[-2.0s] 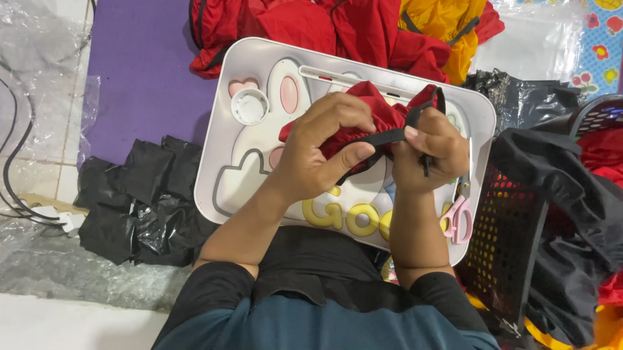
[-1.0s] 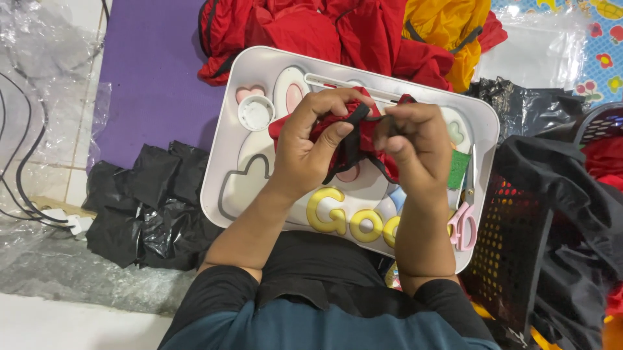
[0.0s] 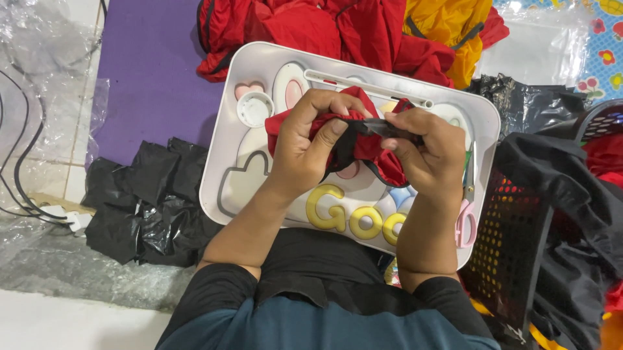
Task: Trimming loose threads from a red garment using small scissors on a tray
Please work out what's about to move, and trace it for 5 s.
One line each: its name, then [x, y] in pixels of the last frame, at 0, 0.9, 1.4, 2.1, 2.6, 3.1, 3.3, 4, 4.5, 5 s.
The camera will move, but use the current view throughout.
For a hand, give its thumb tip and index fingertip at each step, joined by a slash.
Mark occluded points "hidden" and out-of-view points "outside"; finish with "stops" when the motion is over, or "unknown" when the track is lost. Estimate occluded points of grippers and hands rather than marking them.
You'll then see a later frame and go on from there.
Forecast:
red garment with black elastic trim: [350, 136] [348, 140] [365, 156] [358, 153] [365, 156] [360, 149] [359, 148] [346, 143] [341, 134] [343, 135]
small black thread snips: [391, 129] [396, 131] [410, 124] [408, 135] [392, 137] [398, 113] [394, 113] [365, 125] [385, 123] [389, 120]
left hand: [347, 118]/[349, 118] [340, 117]/[343, 115] [341, 115]/[342, 106] [382, 133]/[388, 108] [368, 126]/[373, 103] [349, 110]/[356, 103] [342, 108]/[349, 103] [335, 104]/[345, 97] [335, 107]/[346, 99] [345, 112]/[351, 105]
right hand: [380, 137]/[386, 114] [390, 139]/[397, 116] [404, 135]/[414, 109] [381, 128]/[393, 120] [368, 138]/[372, 118] [392, 130]/[396, 101] [391, 130]/[392, 102] [364, 136]/[362, 113] [379, 132]/[379, 113] [383, 128]/[381, 112]

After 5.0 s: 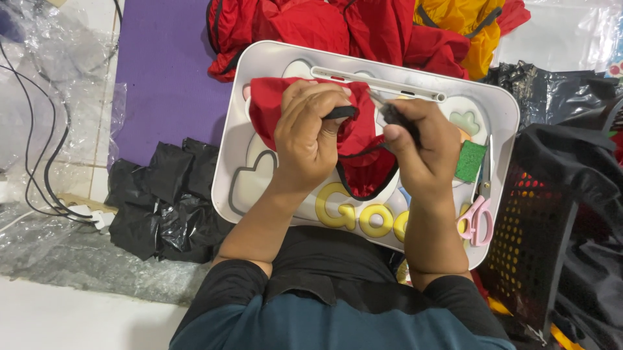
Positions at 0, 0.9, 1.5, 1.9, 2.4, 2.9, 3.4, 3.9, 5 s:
red garment with black elastic trim: [346, 131] [359, 147] [360, 151] [370, 153] [370, 154] [367, 156] [369, 156] [372, 165] [381, 166]
small black thread snips: [394, 115] [398, 108] [413, 109] [427, 128] [428, 124] [418, 131] [421, 127] [416, 134] [410, 135]
left hand: [346, 109]/[354, 101] [349, 101]/[354, 96] [350, 104]/[354, 99] [373, 127]/[388, 114] [386, 148]/[391, 113] [380, 135]/[376, 114] [388, 140]/[385, 109] [383, 134]/[377, 114] [385, 137]/[373, 134]
right hand: [388, 123]/[386, 107] [399, 123]/[390, 98] [402, 126]/[416, 98] [396, 117]/[393, 112] [390, 119]/[398, 116] [382, 126]/[391, 117] [386, 113]/[394, 110] [383, 125]/[389, 120] [378, 127]/[380, 119]

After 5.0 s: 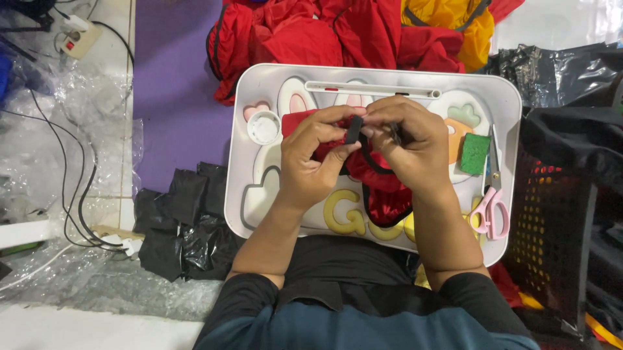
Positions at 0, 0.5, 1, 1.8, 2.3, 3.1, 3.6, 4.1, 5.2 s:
red garment with black elastic trim: [370, 167] [365, 165] [364, 164] [353, 158] [349, 158] [367, 165] [366, 176] [358, 168] [369, 163]
small black thread snips: [397, 133] [395, 130] [396, 128] [375, 129] [369, 132] [413, 136] [406, 121] [374, 128] [415, 124]
left hand: [367, 139]/[355, 138] [360, 137]/[354, 137] [345, 132]/[339, 134] [335, 132]/[335, 134] [337, 130]/[336, 133] [352, 143]/[355, 140] [334, 137]/[351, 143] [325, 132]/[340, 132] [362, 144]/[361, 137]
right hand: [365, 129]/[365, 121] [365, 121]/[370, 123] [364, 132]/[369, 119] [370, 137]/[367, 118] [365, 136]/[364, 120] [389, 134]/[388, 146] [381, 122]/[375, 129] [369, 144]/[373, 115] [381, 128]/[388, 119]

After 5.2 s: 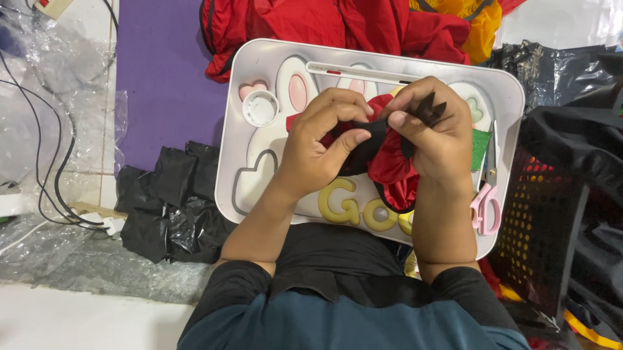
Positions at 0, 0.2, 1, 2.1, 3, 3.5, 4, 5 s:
red garment with black elastic trim: [378, 151] [377, 154] [357, 116] [346, 106] [347, 106] [360, 122] [383, 121] [413, 108]
small black thread snips: [426, 113] [414, 107] [390, 108] [367, 114] [428, 115] [443, 107] [470, 102] [476, 125]
left hand: [374, 130]/[373, 123] [366, 126]/[369, 126] [341, 106]/[338, 105] [340, 116]/[335, 110] [407, 275]/[478, 249] unknown
right hand: [390, 115]/[398, 106] [384, 116]/[394, 108] [382, 124]/[391, 102] [367, 119]/[370, 104] [401, 118]/[409, 103] [411, 95]/[423, 94] [434, 90]/[445, 91] [458, 93]/[464, 96]

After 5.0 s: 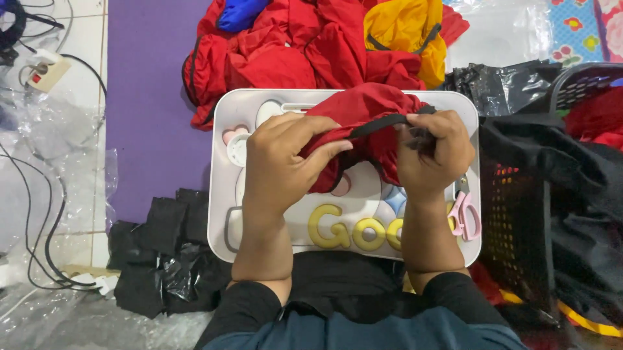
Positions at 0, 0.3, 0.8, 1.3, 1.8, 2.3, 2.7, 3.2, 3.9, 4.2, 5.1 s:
red garment with black elastic trim: [362, 131] [368, 136] [359, 138] [352, 140] [326, 118] [311, 118] [334, 118] [340, 125] [344, 130] [328, 129] [317, 124]
small black thread snips: [421, 139] [418, 135] [443, 122] [392, 135] [452, 129] [456, 131] [452, 123] [418, 134] [387, 137] [388, 141] [409, 171]
left hand: [346, 139]/[341, 129] [352, 136]/[348, 116] [356, 124]/[356, 122] [357, 140]/[352, 130] [213, 120]/[195, 125] [165, 125]/[160, 140] [240, 131]/[218, 125] [356, 157]/[365, 169] [334, 134]/[335, 143] [342, 137]/[337, 151] [324, 113]/[355, 115]
right hand: [399, 114]/[407, 115] [391, 117]/[400, 116] [426, 125]/[398, 109] [359, 132]/[370, 117] [429, 97]/[446, 112] [425, 100]/[437, 102] [421, 101]/[439, 99] [397, 113]/[403, 111] [365, 133]/[366, 125] [361, 136]/[359, 127] [387, 125]/[397, 121]

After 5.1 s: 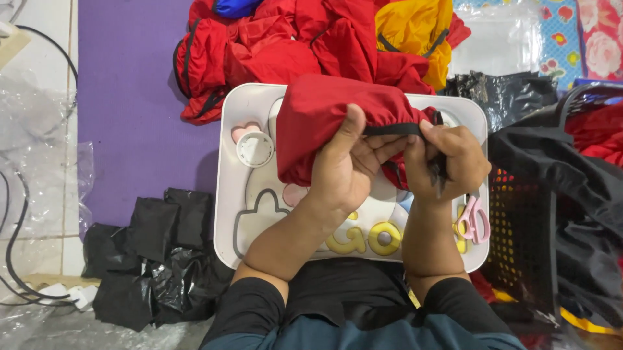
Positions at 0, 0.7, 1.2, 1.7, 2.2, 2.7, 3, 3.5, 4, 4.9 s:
red garment with black elastic trim: [341, 122] [354, 104] [363, 113] [368, 116] [361, 120] [353, 124] [355, 120] [368, 129] [372, 131] [370, 136]
small black thread snips: [437, 173] [467, 165] [458, 163] [449, 165] [425, 187] [429, 172] [434, 166] [436, 154] [432, 140] [422, 124]
left hand: [350, 110]/[383, 114] [247, 139]/[277, 105] [308, 136]/[314, 108] [298, 116]/[309, 114] [359, 135]/[367, 123] [362, 145]/[359, 129] [376, 148]/[377, 135] [376, 154]/[363, 100] [363, 150]/[363, 106] [367, 141]/[366, 133]
right hand: [415, 124]/[425, 120] [448, 123]/[460, 127] [438, 126]/[451, 124] [427, 130]/[432, 115] [406, 142]/[399, 141] [395, 144]/[401, 129] [400, 130]/[405, 126] [413, 129]/[403, 128] [406, 125]/[397, 138] [410, 131]/[409, 104]

